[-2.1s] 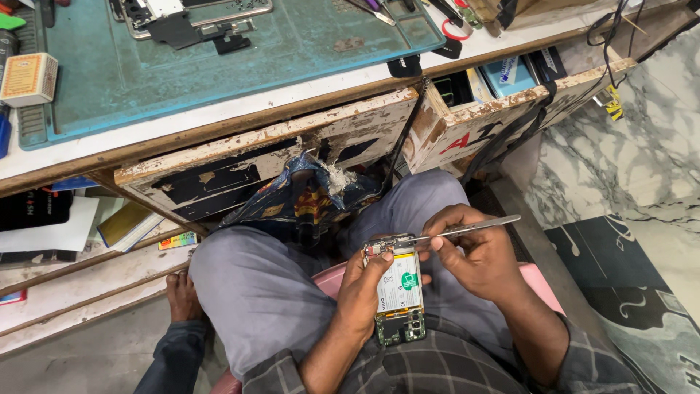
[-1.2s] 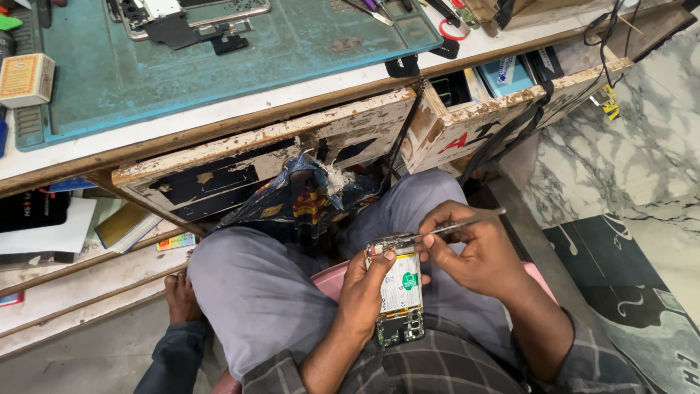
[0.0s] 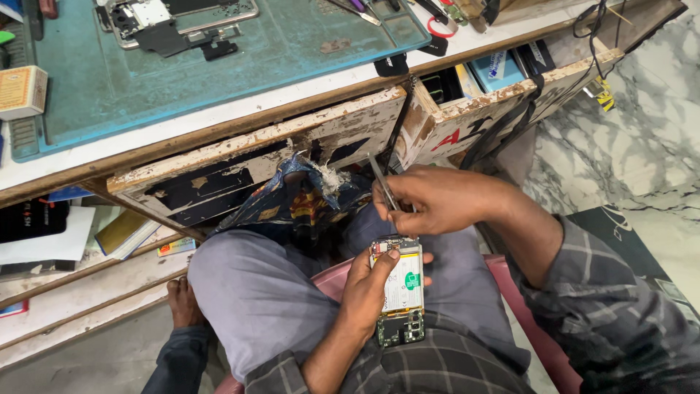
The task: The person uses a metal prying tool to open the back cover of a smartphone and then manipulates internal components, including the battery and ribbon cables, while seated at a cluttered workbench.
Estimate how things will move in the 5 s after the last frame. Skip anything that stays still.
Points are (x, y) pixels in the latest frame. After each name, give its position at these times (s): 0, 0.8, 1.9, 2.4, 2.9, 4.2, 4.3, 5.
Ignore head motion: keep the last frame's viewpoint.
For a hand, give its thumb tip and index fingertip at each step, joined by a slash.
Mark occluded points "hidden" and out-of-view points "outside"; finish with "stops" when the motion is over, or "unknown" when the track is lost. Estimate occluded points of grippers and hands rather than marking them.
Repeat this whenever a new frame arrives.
metal tweezers: (385, 193) (380, 199) (454, 217) (448, 236) (447, 245) (417, 205) (417, 204) (416, 193)
right hand: (398, 227)/(389, 213) (397, 229)/(380, 215) (422, 235)/(424, 225) (418, 248)/(417, 237) (415, 248)/(414, 238) (397, 228)/(396, 219) (397, 226)/(396, 216) (402, 215)/(403, 206)

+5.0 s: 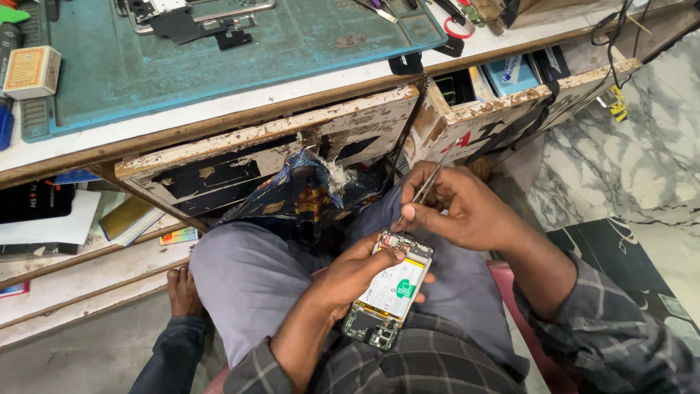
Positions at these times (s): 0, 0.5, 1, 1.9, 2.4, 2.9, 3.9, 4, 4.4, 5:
opened smartphone with exposed battery: (389, 290) (399, 297) stops
metal tweezers: (422, 190) (425, 209) (420, 209) (402, 205) (396, 193) (391, 193) (392, 194) (400, 196) (453, 193) (467, 215)
left hand: (401, 252)/(415, 235) (416, 257)/(427, 258) (418, 258)/(430, 258) (419, 259)/(432, 262) (420, 260)/(432, 262) (419, 258)/(431, 260) (419, 258)/(431, 259) (419, 258)/(431, 258) (419, 258)/(429, 256) (398, 250)/(435, 250)
right hand: (408, 212)/(409, 203) (415, 224)/(418, 217) (409, 230)/(412, 217) (401, 233)/(401, 218) (397, 224)/(393, 215) (395, 223)/(389, 212) (397, 225)/(394, 214) (401, 226)/(401, 214) (433, 218)/(430, 210) (447, 230)/(446, 220)

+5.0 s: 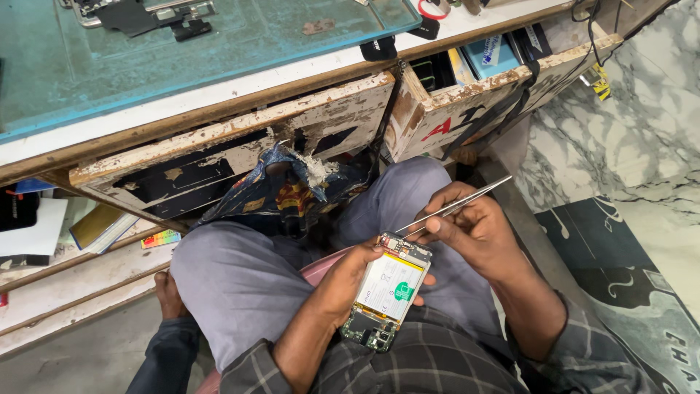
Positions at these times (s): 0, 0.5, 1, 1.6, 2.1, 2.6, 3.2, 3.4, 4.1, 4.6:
metal tweezers: (452, 207) (454, 212) (454, 215) (455, 218) (452, 221) (453, 222) (457, 226) (457, 229) (446, 224) (447, 223)
left hand: (382, 245)/(420, 243) (374, 246)/(418, 240) (381, 244)/(417, 245) (389, 254)/(415, 248) (393, 257)/(415, 249) (396, 257)/(415, 251) (381, 254)/(406, 245) (372, 247)/(397, 233) (382, 250)/(397, 216) (383, 250)/(401, 229)
right hand: (431, 223)/(430, 213) (429, 229)/(430, 217) (428, 232)/(429, 222) (428, 236)/(431, 226) (425, 241)/(427, 229) (424, 244)/(424, 231) (428, 240)/(434, 225) (425, 241)/(434, 225) (414, 234)/(422, 222) (413, 235)/(421, 225)

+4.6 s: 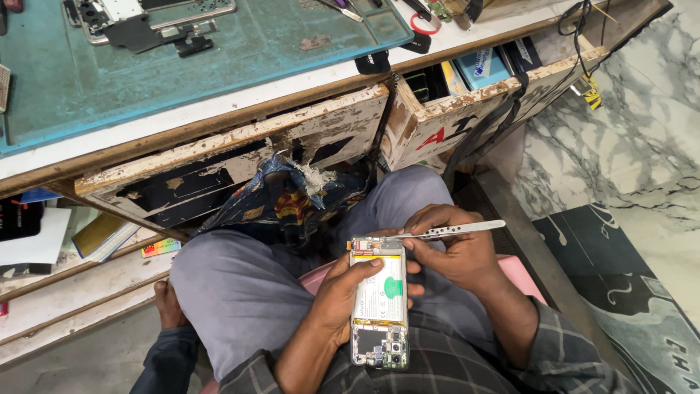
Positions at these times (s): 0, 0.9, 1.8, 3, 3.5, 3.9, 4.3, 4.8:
metal tweezers: (442, 231) (430, 235) (431, 231) (460, 226) (450, 237) (455, 232) (464, 223) (401, 246)
left hand: (379, 259)/(397, 237) (376, 258)/(397, 245) (379, 260)/(395, 246) (383, 263)/(396, 250) (384, 266)/(395, 247) (360, 259)/(390, 242) (362, 261)/(391, 245) (355, 257)/(400, 254)
right hand: (409, 243)/(416, 233) (400, 245)/(410, 235) (403, 243)/(416, 235) (427, 238)/(440, 227) (415, 244)/(416, 232) (429, 233)/(422, 229) (443, 221)/(426, 232) (384, 247)/(367, 234)

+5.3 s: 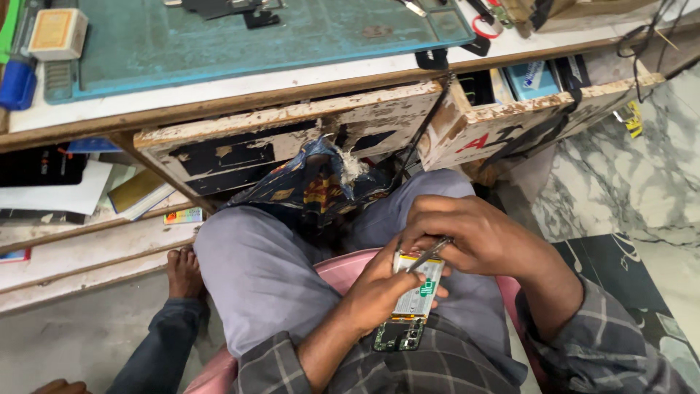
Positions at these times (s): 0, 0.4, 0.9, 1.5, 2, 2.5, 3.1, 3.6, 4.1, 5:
metal tweezers: (428, 255) (433, 245) (426, 241) (407, 228) (409, 218) (414, 216) (447, 199) (446, 214) (452, 214) (482, 203)
left hand: (419, 277)/(432, 239) (422, 270)/(432, 237) (418, 270)/(436, 240) (421, 271)/(439, 254) (421, 269)/(439, 253) (421, 272)/(439, 252) (398, 240)/(447, 257) stops
right hand: (431, 250)/(410, 243) (418, 245)/(415, 240) (430, 244)/(406, 234) (407, 242)/(402, 231) (402, 237)/(403, 233) (405, 233)/(401, 236) (435, 208)/(420, 217) (435, 225)/(422, 232) (441, 225)/(428, 232) (478, 210)/(455, 220)

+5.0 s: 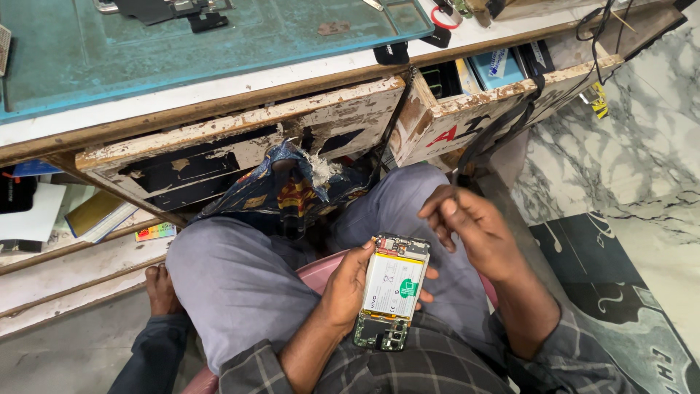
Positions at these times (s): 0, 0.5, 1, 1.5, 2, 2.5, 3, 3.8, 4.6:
metal tweezers: (453, 197) (467, 175) (443, 202) (447, 208) (446, 213) (429, 202) (414, 194) stops
left hand: (369, 240)/(420, 253) (404, 265)/(418, 250) (402, 260)/(417, 250) (390, 254)/(415, 243) (395, 255)/(417, 246) (394, 253)/(414, 246) (394, 250)/(415, 240) (395, 247)/(414, 234) (395, 248)/(416, 244)
right hand: (450, 204)/(428, 216) (458, 184)/(453, 181) (423, 222)/(425, 207) (424, 230)/(428, 218) (420, 235)/(424, 221) (406, 234)/(410, 220) (397, 223)/(400, 221) (398, 219)/(403, 219) (398, 217)/(400, 215)

